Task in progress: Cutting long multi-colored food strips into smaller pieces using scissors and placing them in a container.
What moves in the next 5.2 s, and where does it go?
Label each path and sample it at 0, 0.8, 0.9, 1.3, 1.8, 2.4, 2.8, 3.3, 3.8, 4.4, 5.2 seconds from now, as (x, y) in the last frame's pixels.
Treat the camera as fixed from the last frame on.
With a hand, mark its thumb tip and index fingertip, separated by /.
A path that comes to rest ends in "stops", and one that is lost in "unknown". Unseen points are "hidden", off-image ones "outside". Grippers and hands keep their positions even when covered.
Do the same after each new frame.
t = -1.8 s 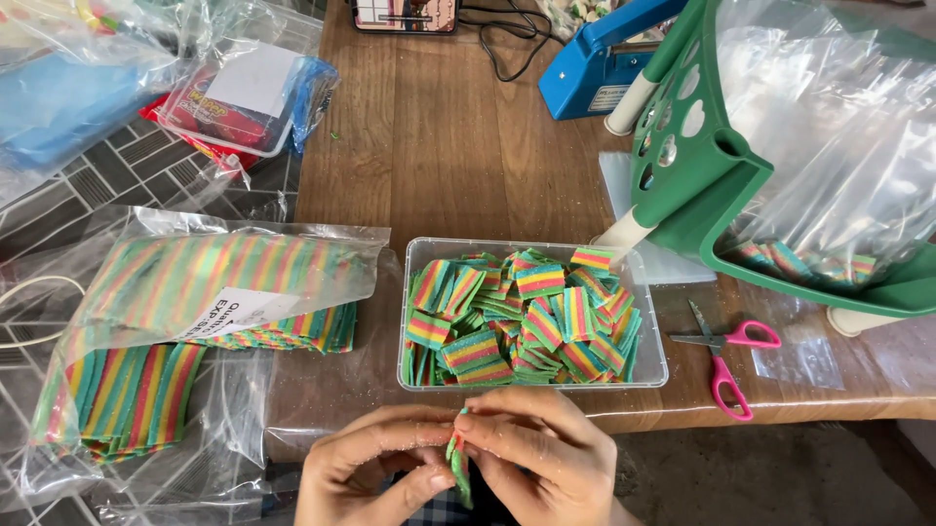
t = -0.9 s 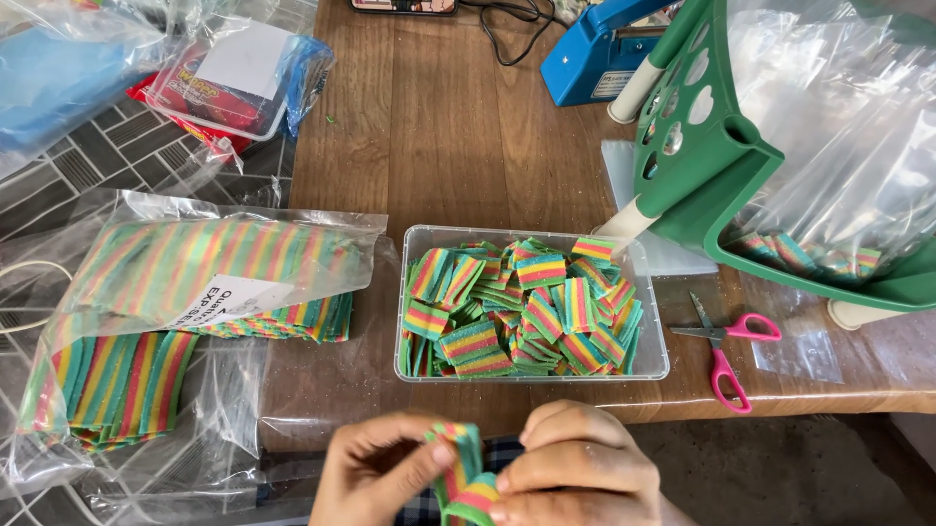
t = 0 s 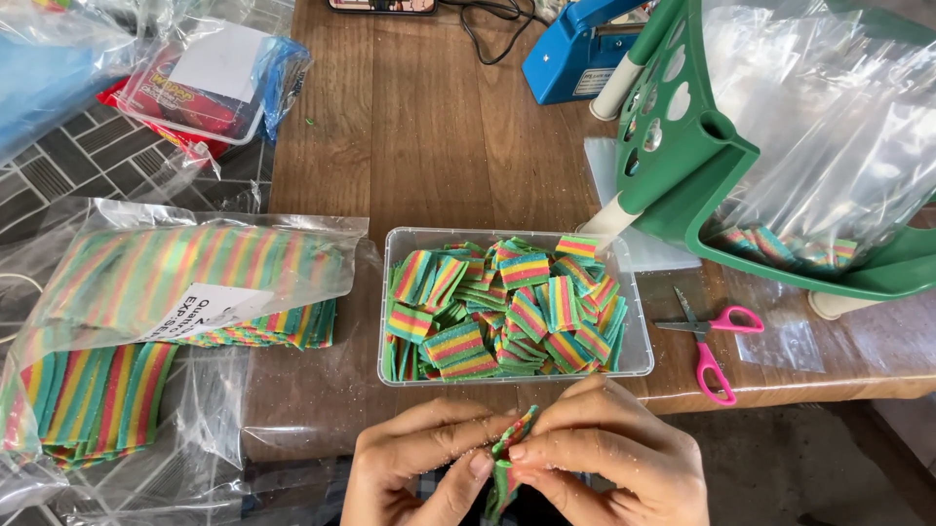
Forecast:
stack of rainbow candy strips: (507, 453) (515, 456) (516, 465) (499, 472) (585, 525) (522, 471) (528, 471) (549, 481) (545, 488) (489, 489) (452, 488)
left hand: (489, 455)/(516, 417) (501, 470)/(520, 431) (499, 465)/(524, 437) (474, 434)/(476, 436) (392, 380)/(403, 378) (515, 474)/(519, 458) (521, 477)/(524, 456) (525, 497)/(531, 478) (518, 511)/(527, 482) (381, 475)/(385, 453) (332, 414)/(331, 401)
right hand: (509, 465)/(518, 448) (516, 463)/(530, 427) (517, 465)/(525, 450) (524, 496)/(521, 505) outside (529, 481)/(547, 464) (534, 483)/(559, 458) (548, 496)/(547, 445) (549, 497)/(549, 466) (523, 489)/(519, 506) (482, 485)/(467, 493)

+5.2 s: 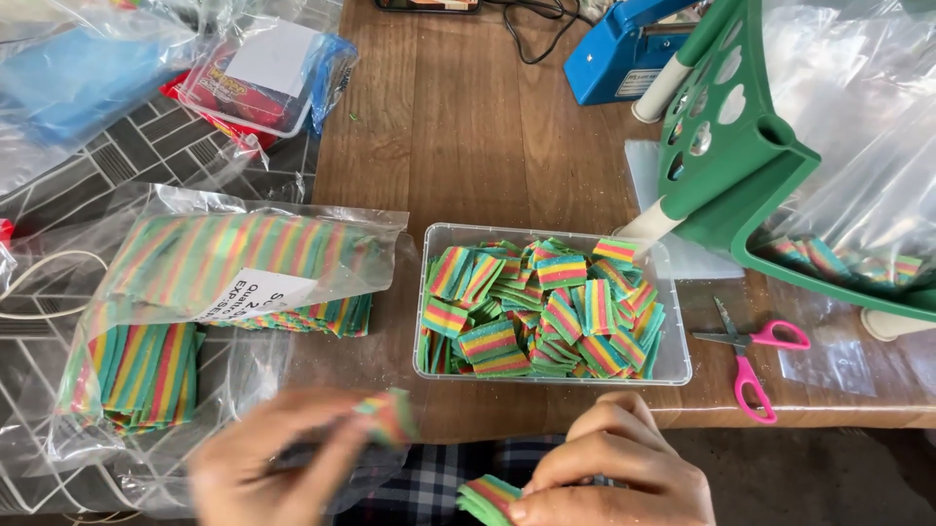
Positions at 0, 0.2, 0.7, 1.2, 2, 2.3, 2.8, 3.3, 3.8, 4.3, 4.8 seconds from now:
stack of rainbow candy strips: (491, 500) (505, 483) (537, 476) (540, 481) (504, 493) (524, 494) (526, 485) (502, 484) (498, 453) (510, 463) (520, 463)
left hand: (370, 413)/(370, 400) (492, 451)/(496, 434) (520, 472)/(531, 458) (514, 482)/(529, 465) (387, 443)/(399, 411) (133, 371)/(124, 365) (156, 350)/(129, 351) (194, 347)/(189, 329) (474, 443)/(485, 420) (491, 456)/(508, 435) (493, 460)/(511, 440)
right hand: (523, 500)/(505, 506) (511, 491)/(523, 480) (539, 495)/(563, 466) (544, 487)/(536, 448) (546, 488)/(535, 491) (561, 485)/(545, 493) (548, 494)/(545, 481) (515, 493)/(517, 471) (490, 478)/(512, 453) (508, 473)/(527, 450) (523, 475)/(526, 434)

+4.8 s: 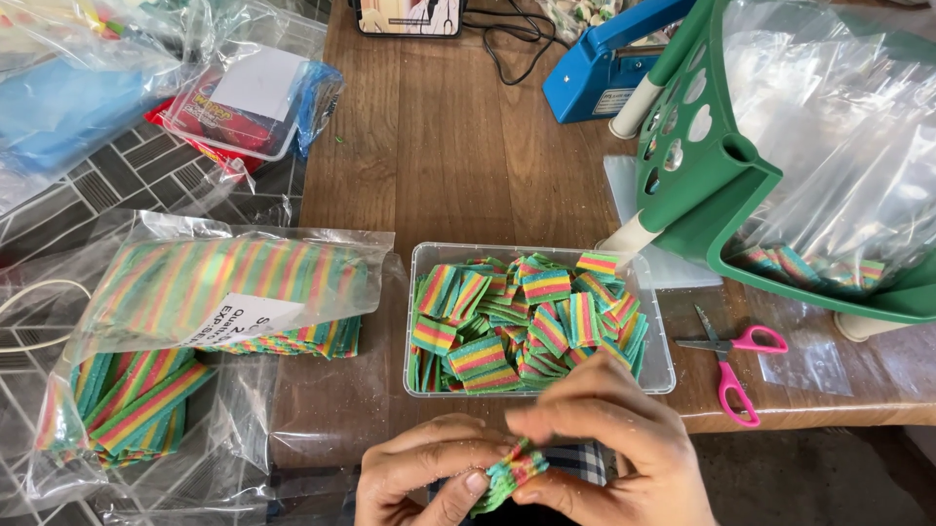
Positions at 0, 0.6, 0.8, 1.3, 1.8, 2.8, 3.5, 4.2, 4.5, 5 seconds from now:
pink-handled scissors: (730, 359) (730, 359) (730, 359) (730, 359) (730, 359) (669, 431) (659, 432) (658, 424) (660, 424) (681, 401)
stack of rainbow candy strips: (510, 473) (553, 489) (539, 485) (553, 411) (498, 353) (553, 358) (569, 372) (570, 373) (572, 382) (548, 337)
left hand: (484, 472)/(501, 451) outside/(512, 490) outside/(509, 477) (547, 458)/(565, 424) (501, 382)/(512, 327) (544, 389)/(584, 339) (558, 404)/(606, 355) (550, 398)/(606, 360) (563, 415)/(614, 366) (537, 361)/(593, 336)
right hand: (513, 485)/(515, 444) (579, 490)/(556, 460) (578, 492)/(563, 454) (602, 404)/(586, 354) (748, 384)/(753, 345) outside/(657, 427) (626, 512)/(663, 431) (617, 490)/(691, 434) (619, 491)/(692, 445) (644, 442)/(712, 422)

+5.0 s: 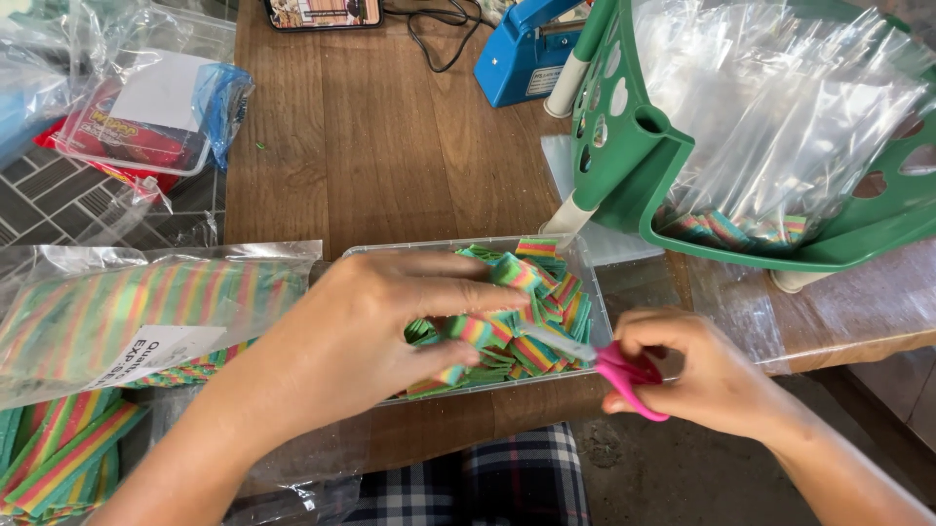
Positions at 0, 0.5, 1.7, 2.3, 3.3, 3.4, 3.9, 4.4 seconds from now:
pink-handled scissors: (603, 361) (632, 315) stops
second stack of rainbow candy strips: hidden hidden hidden hidden hidden hidden (31, 412) (292, 431)
left hand: (476, 339)/(524, 308) (440, 355)/(467, 312) (443, 360)/(485, 324) (446, 359)/(443, 347) (120, 428)/(72, 409) (107, 424)/(76, 408) (58, 420)/(19, 428) (292, 455)/(260, 444)
right hand: (601, 406)/(659, 378) (671, 336)/(689, 305) (584, 300)/(578, 303) (572, 342)/(566, 308) (608, 340)/(598, 322) (604, 346)/(595, 328) (528, 380)/(524, 375) (401, 433)/(389, 393)

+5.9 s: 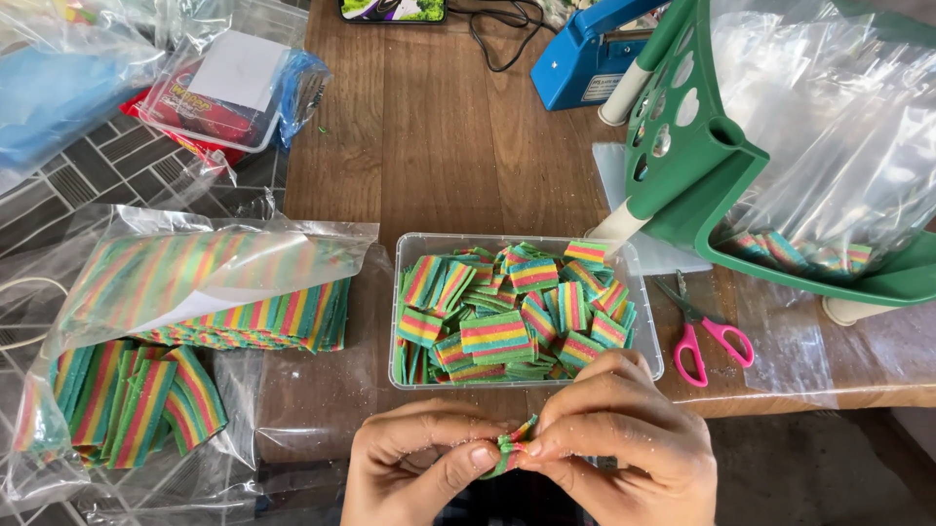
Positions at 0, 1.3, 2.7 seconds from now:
second stack of rainbow candy strips: (510, 446) (506, 441) (528, 478)
left hand: (499, 451)/(507, 438) (159, 413)/(167, 398) (507, 474)/(519, 465)
right hand: (515, 453)/(536, 443) (532, 441)/(546, 437) (530, 488)/(543, 473)

